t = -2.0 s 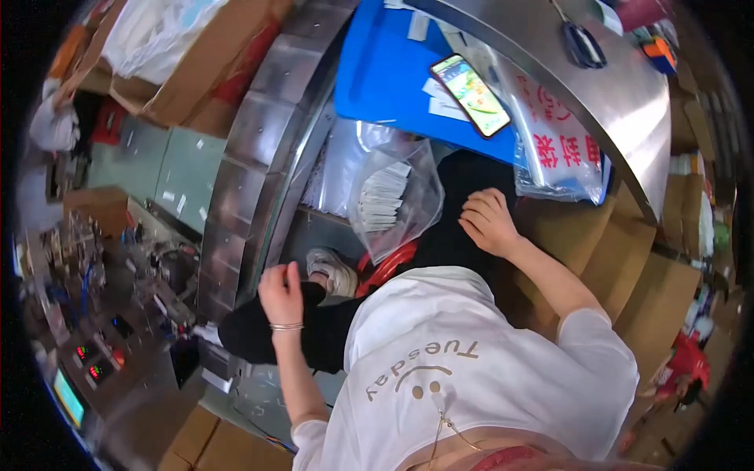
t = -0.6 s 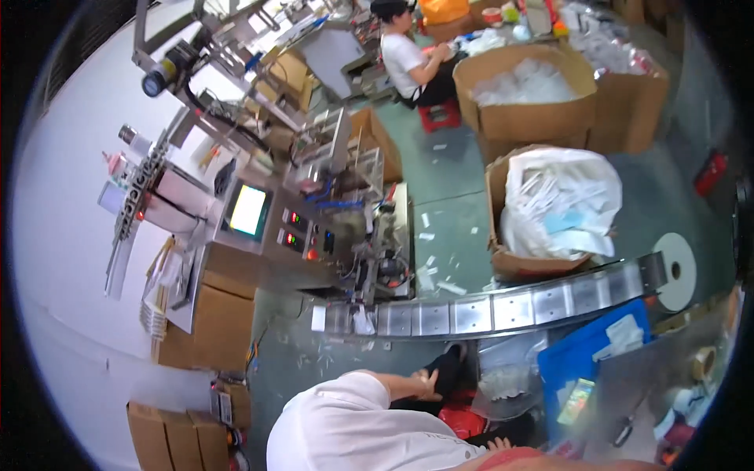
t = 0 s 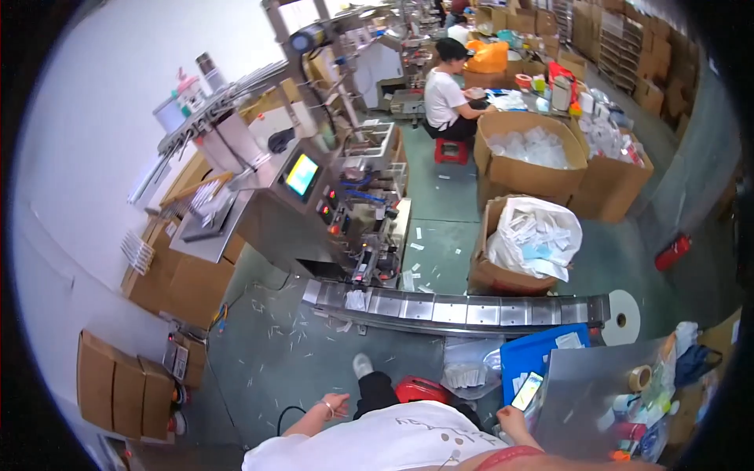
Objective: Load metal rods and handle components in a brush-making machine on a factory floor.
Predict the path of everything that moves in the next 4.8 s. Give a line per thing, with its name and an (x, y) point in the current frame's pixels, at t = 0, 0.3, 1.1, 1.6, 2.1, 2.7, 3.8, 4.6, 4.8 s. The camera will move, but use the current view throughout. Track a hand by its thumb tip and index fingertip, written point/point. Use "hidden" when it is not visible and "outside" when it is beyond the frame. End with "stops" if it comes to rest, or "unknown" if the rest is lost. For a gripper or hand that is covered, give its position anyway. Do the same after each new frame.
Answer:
long metal rod: hidden hidden (209, 207) (209, 207) (208, 215) (162, 247) (161, 224) stops
left hand: (349, 396)/(347, 400) (312, 401)/(317, 406) (241, 363)/(245, 365) (222, 309)/(225, 309) (196, 284)/(199, 285) (178, 262)/(184, 244) (223, 196)/(228, 188) (226, 199)/(232, 195) (228, 186)/(232, 187)
right hand: (497, 415)/(498, 416) (389, 379)/(393, 380) (229, 272)/(226, 267) (221, 228)/(226, 218) (225, 230)/(226, 230) (181, 267)/(177, 261) (168, 261)/(173, 258) (161, 267)/(167, 263) (163, 267)/(168, 264)

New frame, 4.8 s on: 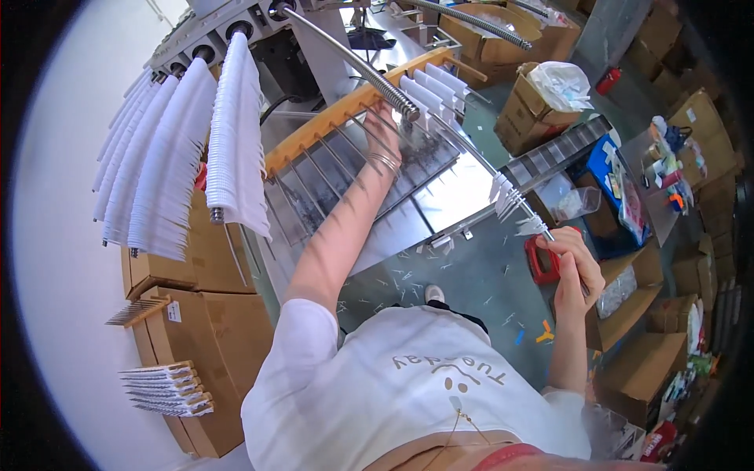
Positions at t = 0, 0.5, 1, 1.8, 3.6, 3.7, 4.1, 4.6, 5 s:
long metal rod: (507, 184) (516, 189) (521, 179) (470, 120) (504, 320) (508, 320) (583, 308) (580, 252) (588, 286)
long bunch of white pieces: hidden hidden (513, 189) (460, 131) (492, 319) (496, 319) (562, 312) (562, 263) (559, 276)
left hand: (382, 99)/(390, 99) (381, 99)/(389, 100) (466, 153)/(471, 151) (394, 85)/(402, 83) (416, 385)/(420, 378) (415, 388)/(420, 381) (448, 293)/(455, 293) (446, 177)/(439, 143) (428, 167)/(412, 116)
right hand: (565, 255)/(552, 244) (576, 260)/(561, 250) (569, 236)/(556, 233) (533, 169)/(518, 172) (550, 241)/(540, 250) (553, 243)/(543, 252) (642, 293)/(630, 288) (668, 327)/(657, 309) (665, 403)/(668, 372)

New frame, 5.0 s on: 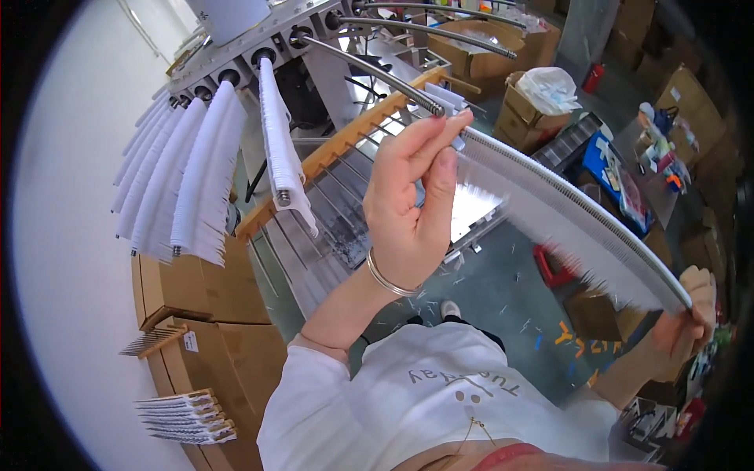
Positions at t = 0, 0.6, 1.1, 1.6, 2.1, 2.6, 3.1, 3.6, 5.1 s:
long metal rod: (583, 200) (590, 222) (572, 199) (375, 76) (457, 129) (570, 205) (573, 253) (485, 278) (519, 148)
long bunch of white pieces: (565, 224) (563, 250) (534, 238) (388, 105) (355, 120) stops
left hand: (449, 161)/(432, 121) (420, 167)/(400, 119) (415, 139)/(379, 84) (429, 211)/(391, 172) (416, 182)/(400, 165) (453, 136)/(430, 142) (524, 309)/(513, 274) (528, 219)/(533, 207) (467, 150)/(469, 147)
right hand: (691, 343)/(686, 315) (669, 411)/(674, 381) (631, 412)/(651, 376) (510, 193)/(513, 160) (555, 270)/(563, 215) (634, 415)/(647, 366) (662, 346)/(650, 333) (529, 306)/(560, 256) (561, 182)/(551, 182)

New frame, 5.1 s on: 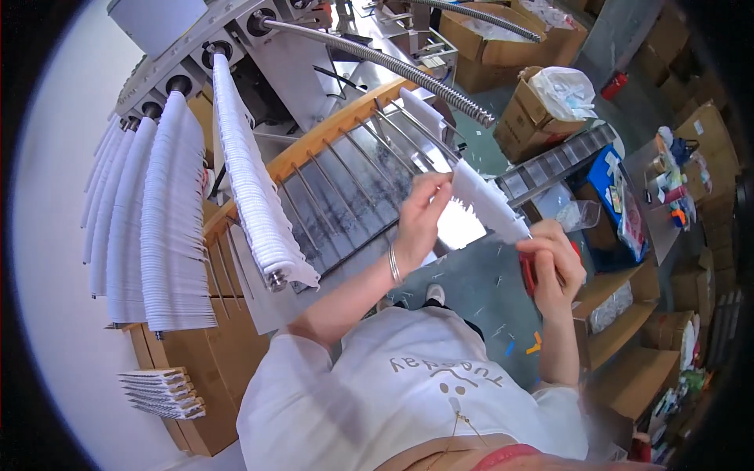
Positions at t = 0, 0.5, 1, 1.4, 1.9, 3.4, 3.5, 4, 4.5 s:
long metal rod: (497, 197) (514, 202) (537, 206) (484, 268) (351, 201) (345, 239) stops
wooden peg rack, sparsely filled: (309, 145) (309, 145) (309, 145) (309, 145) (309, 145) (341, 331) (309, 349) (185, 332) (162, 318)
short bunch of white pieces: (488, 201) (507, 209) (529, 212) (472, 267) (362, 208) (336, 224) stops
left hand: (437, 179)/(442, 172) (394, 107)/(406, 104) (459, 152)/(475, 157) (392, 260)/(393, 256) (303, 239)/(294, 239) (232, 236)/(257, 236) (191, 271)/(206, 266) (267, 419)/(272, 418) (284, 441)/(286, 437)
right hand: (539, 254)/(527, 248) (556, 256)/(546, 257) (598, 282)/(580, 284) (563, 282)/(554, 279) (423, 164)/(417, 160) (423, 384)/(422, 365) (397, 396)/(396, 381) (254, 369)/(253, 367) (183, 310)/(185, 313)

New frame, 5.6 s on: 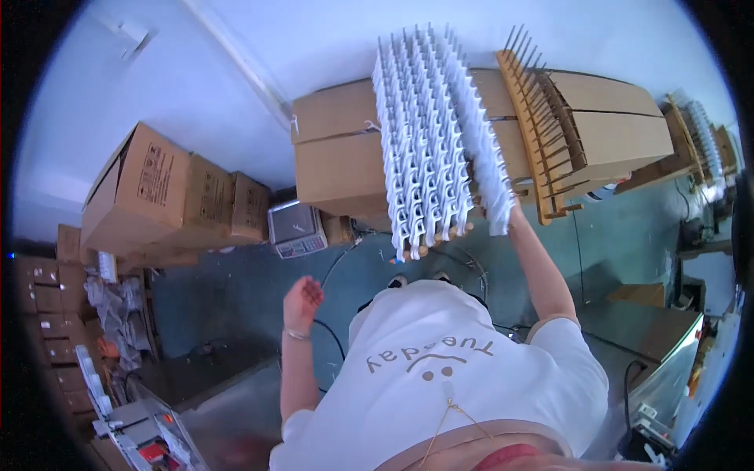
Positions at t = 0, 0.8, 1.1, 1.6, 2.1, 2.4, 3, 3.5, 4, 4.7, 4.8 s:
wooden peg rack full of white pieces: (483, 147) (508, 285) (469, 410) outside outside outside outside outside outside outside outside
left hand: (303, 280)/(309, 280) (524, 139)/(497, 229) (468, 301)/(436, 329) (390, 428)/(400, 442) outside outside (543, 468)/outside (579, 470)/outside (589, 458)/(581, 457) outside outside
right hand: (497, 187)/(484, 187) (506, 376)/(489, 383) (457, 447)/(446, 452) outside outside outside outside outside outside outside outside

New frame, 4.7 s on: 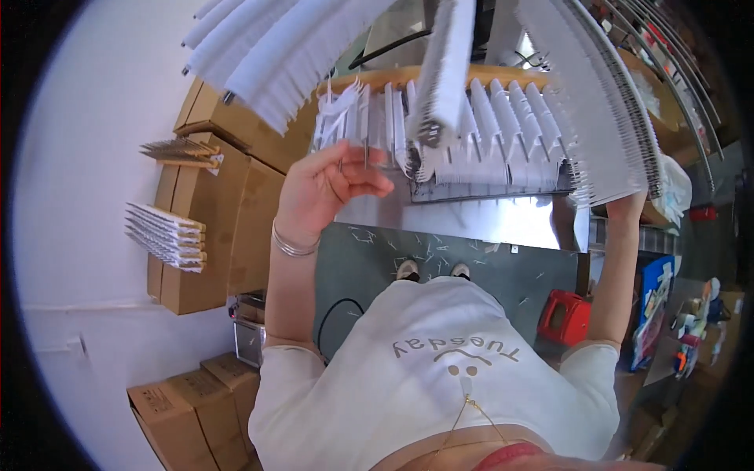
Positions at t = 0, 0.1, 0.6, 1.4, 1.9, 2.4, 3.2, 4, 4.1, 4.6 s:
wooden peg rack full of white pieces: (454, 112) (438, 108) (462, 109) stops
short bunch of white pieces: (495, 171) (495, 171) (495, 171) (495, 171) (495, 171) (495, 171) (495, 171) (484, 170) (480, 172) (494, 188)
left hand: (334, 143)/(375, 156) (334, 141)/(372, 156) (335, 145)/(310, 136) (669, 266)/(679, 265) (672, 365)/(675, 374) (330, 105)/(351, 84) (294, 141)/(294, 128) (422, 184)/(417, 164) (422, 178)/(416, 163) (411, 188)/(413, 171)
right hand: (637, 150)/(623, 143) (632, 156)/(621, 143) (639, 169)/(620, 164) (581, 228)/(539, 240) (585, 301)/(550, 301) (588, 275)/(566, 279) (591, 226)/(580, 235) (568, 171)/(567, 157) (565, 171)/(565, 158) (558, 190)/(560, 183)

